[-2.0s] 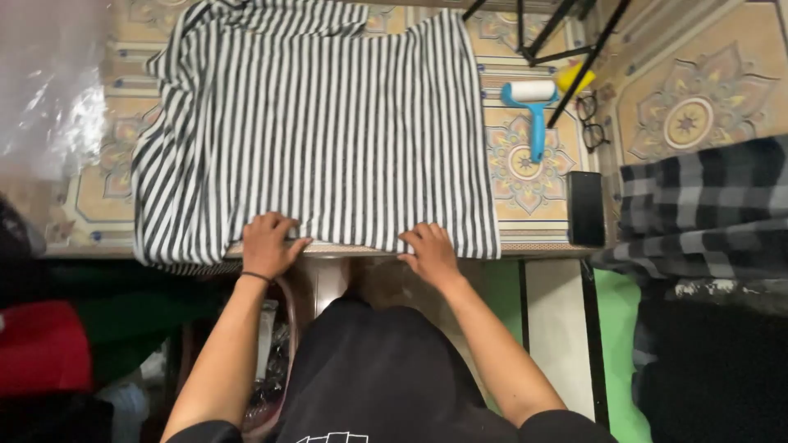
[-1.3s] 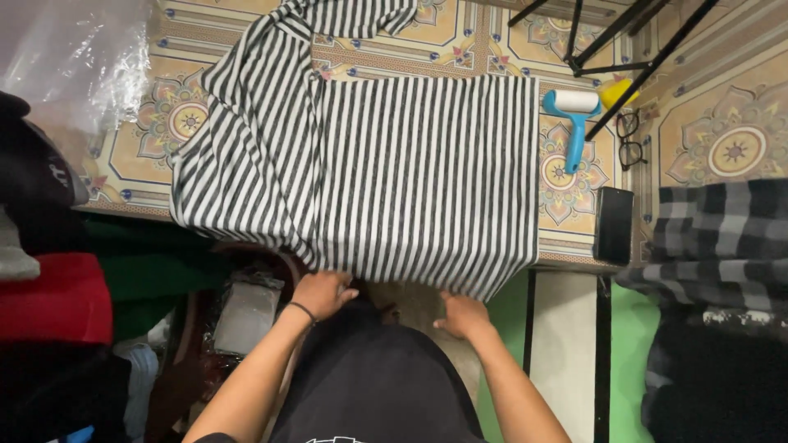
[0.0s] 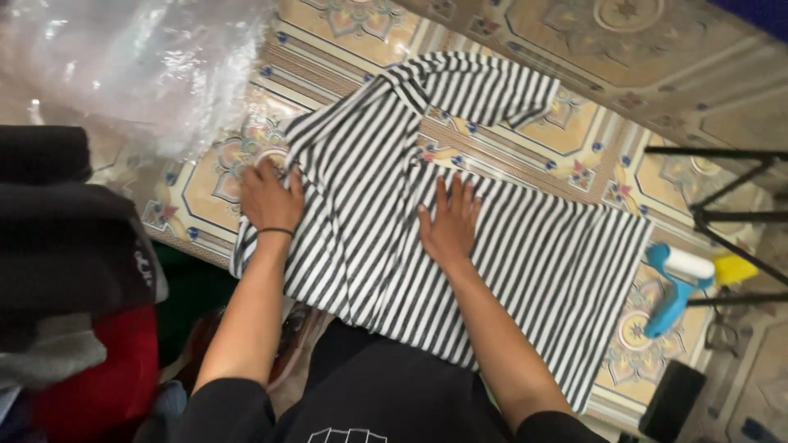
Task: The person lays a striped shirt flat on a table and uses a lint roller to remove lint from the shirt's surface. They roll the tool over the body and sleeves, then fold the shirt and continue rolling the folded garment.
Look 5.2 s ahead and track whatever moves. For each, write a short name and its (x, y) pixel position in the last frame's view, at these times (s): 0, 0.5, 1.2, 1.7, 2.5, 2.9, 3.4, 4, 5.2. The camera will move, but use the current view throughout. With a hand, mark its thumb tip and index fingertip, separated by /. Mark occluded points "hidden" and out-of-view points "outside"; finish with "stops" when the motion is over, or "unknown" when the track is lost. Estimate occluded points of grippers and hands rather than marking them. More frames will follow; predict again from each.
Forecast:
black and white striped shirt: (412, 258) (414, 248) (414, 243) (414, 222) (436, 240) (418, 245) (415, 245) (407, 275) (402, 270)
left hand: (296, 175)/(267, 163) (287, 177)/(272, 163) (387, 141)/(385, 130) (490, 204)/(491, 198) (538, 258)/(529, 224) (508, 245)/(503, 221) (402, 180)/(392, 145) (408, 271)/(400, 234) (395, 219)/(391, 163)
right hand: (421, 206)/(439, 180) (454, 196)/(470, 171) (546, 229)/(547, 208) (655, 215)/(658, 212) (591, 270)/(616, 248) (551, 254)/(584, 229) (444, 207)/(463, 179) (448, 256)/(475, 236) (539, 158)/(565, 137)

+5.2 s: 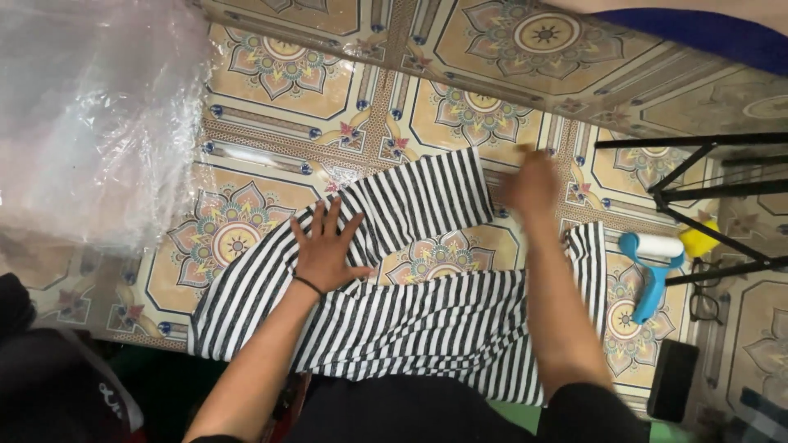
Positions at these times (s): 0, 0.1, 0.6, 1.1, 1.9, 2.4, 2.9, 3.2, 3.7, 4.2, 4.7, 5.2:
black and white striped shirt: (394, 320) (396, 320) (397, 321) (407, 322) (450, 332) (420, 323) (407, 323) (405, 328) (407, 331) (409, 330) (411, 331) (420, 328)
blue-handled lint roller: (653, 267) (653, 267) (653, 267) (653, 267) (653, 267) (652, 255) (511, 219) (481, 167) (461, 192) (453, 207) (366, 221) (483, 181)
left hand: (376, 270)/(361, 215) (393, 250)/(372, 210) (409, 252)/(395, 207) (421, 239)/(413, 205) (485, 289)/(472, 256) (491, 304)/(482, 281) (355, 244)/(333, 218) (360, 244)/(336, 217) (358, 243)/(335, 217) (349, 241)/(325, 220) (349, 246)/(319, 225) (343, 241)/(326, 226)
right hand: (503, 180)/(523, 155) (444, 192)/(455, 167) (442, 193)/(460, 159) (468, 210)/(486, 185) (563, 357)/(592, 337) (630, 280)/(654, 270) (522, 245)/(526, 218) (490, 200)/(498, 175) (487, 219)/(480, 193) (491, 213)/(470, 196) (408, 212)/(378, 205) (519, 183)/(499, 170)

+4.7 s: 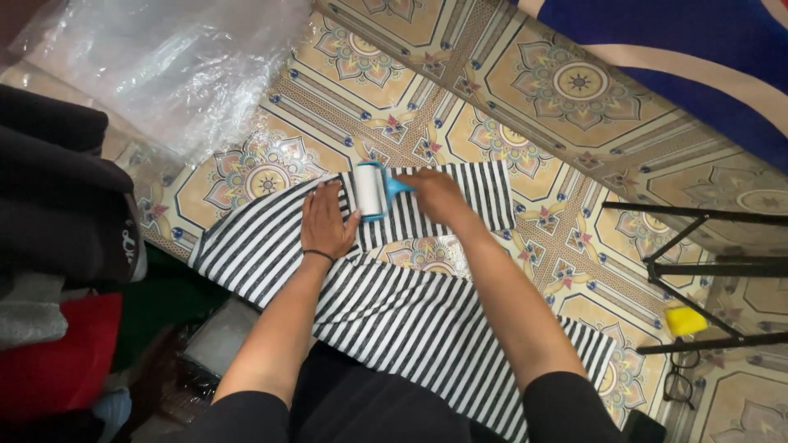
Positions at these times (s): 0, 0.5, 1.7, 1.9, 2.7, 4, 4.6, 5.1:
black and white striped shirt: (388, 308) (396, 311) (385, 310) (384, 307) (383, 307) (424, 250) (428, 250) (435, 256)
blue-handled lint roller: (380, 190) (492, 192) (432, 219) (384, 213) (486, 237) (592, 202) (575, 266) (625, 310)
left hand: (358, 210)/(338, 184) (352, 208)/(342, 191) (327, 188)/(325, 178) (291, 216)/(286, 207) (356, 265)/(358, 239) (436, 118)/(405, 83) (505, 238)/(512, 212) (554, 323)/(552, 289)
right hand: (419, 193)/(395, 179) (522, 202)/(508, 186) (470, 238)/(456, 218) (419, 230)/(404, 210) (488, 266)/(502, 253) (590, 228)/(602, 222) (570, 297)/(581, 290) (601, 337)/(622, 323)

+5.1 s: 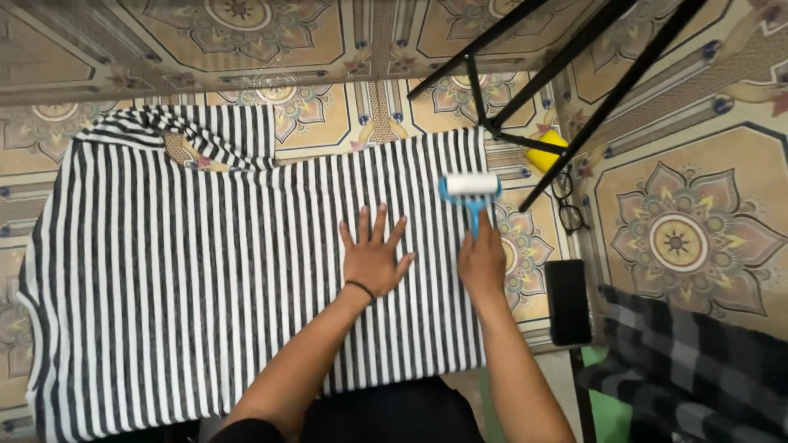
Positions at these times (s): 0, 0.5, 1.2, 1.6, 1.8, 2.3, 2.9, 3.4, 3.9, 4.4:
black and white striped shirt: (259, 277) (271, 285) (276, 279) (260, 294) (263, 289) (241, 282) (236, 294) (235, 293) (242, 289) (229, 290)
blue-handled lint roller: (472, 197) (476, 183) (365, 183) (298, 196) (270, 200) (169, 198) (63, 172) (202, 231) (159, 239) (32, 246)
left hand: (416, 254)/(404, 220) (416, 258)/(406, 224) (276, 254)/(251, 235) (237, 274)/(213, 258) (197, 275)/(175, 263) (131, 288)/(99, 278) (124, 285)/(101, 277) (124, 287)/(99, 278) (114, 314)/(94, 310) (90, 340)/(71, 336)
right hand: (469, 234)/(480, 208) (481, 224)/(491, 196) (409, 186)/(388, 173) (340, 198)/(323, 181) (313, 204)/(294, 189) (212, 214)/(193, 191) (109, 191)/(96, 166) (236, 254)/(233, 230) (202, 246)/(187, 228) (83, 264)/(69, 235)

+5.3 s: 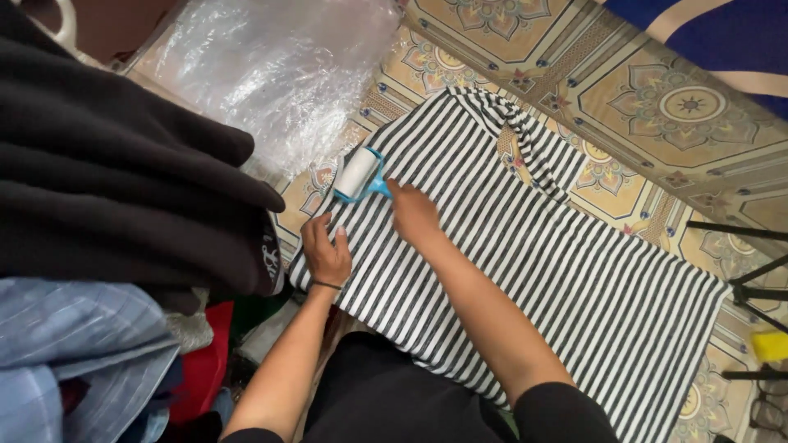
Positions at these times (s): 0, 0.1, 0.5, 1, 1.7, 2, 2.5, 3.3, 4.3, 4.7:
black and white striped shirt: (492, 271) (494, 272) (494, 281) (496, 287) (499, 280) (498, 281) (501, 289) (502, 282) (519, 298) (510, 289)
blue-handled lint roller: (366, 178) (354, 175) (375, 220) (479, 261) (577, 319) (596, 339) (644, 399) (604, 283) (653, 416) (701, 335)
left hand: (338, 227)/(331, 215) (335, 226)/(325, 214) (333, 228)/(322, 211) (439, 262)/(435, 235) (500, 298)/(494, 269) (545, 343)/(546, 312) (566, 372)/(569, 342) (575, 383)/(569, 353) (624, 419)/(620, 380) (624, 419)/(618, 381)
right hand: (401, 216)/(388, 187) (382, 208)/(379, 182) (404, 261)/(398, 232) (516, 286)/(500, 264) (609, 350)/(598, 323) (622, 376)/(614, 348) outside/(653, 414) (605, 325)/(615, 297) (615, 440)/(647, 431) (669, 359)/(696, 353)

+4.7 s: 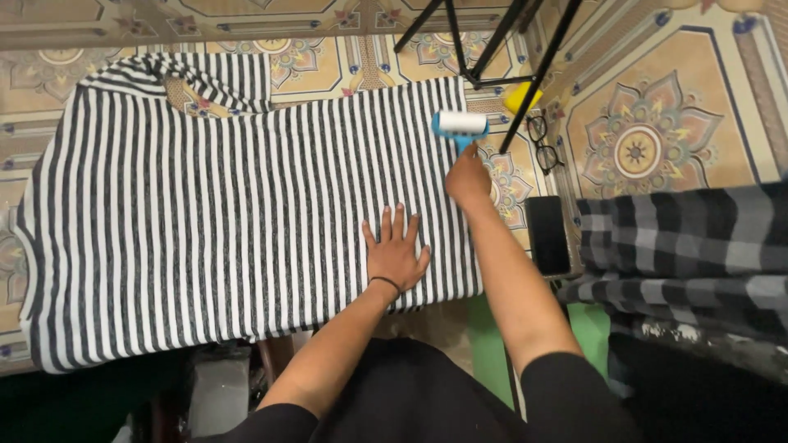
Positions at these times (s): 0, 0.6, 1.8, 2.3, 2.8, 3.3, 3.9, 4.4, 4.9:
black and white striped shirt: (252, 215) (260, 218) (255, 217) (253, 212) (248, 163) (248, 148) (246, 159) (246, 159) (252, 167)
blue-handled lint roller: (462, 132) (466, 196) (513, 175) stops
left hand: (427, 247)/(415, 219) (428, 247)/(414, 218) (279, 233)/(263, 221) (170, 205)/(143, 191) (158, 114)/(130, 103) (157, 98)/(130, 88) (204, 218)/(184, 197) (287, 242)/(280, 210) (433, 250)/(431, 219)
right hand: (458, 170)/(477, 149) (460, 235)/(479, 213) (428, 231)/(447, 200) (328, 183)/(350, 158) (309, 93)/(335, 71) (312, 80)/(336, 57) (339, 196)/(362, 171) (385, 216)/(404, 192) (480, 226)/(506, 207)

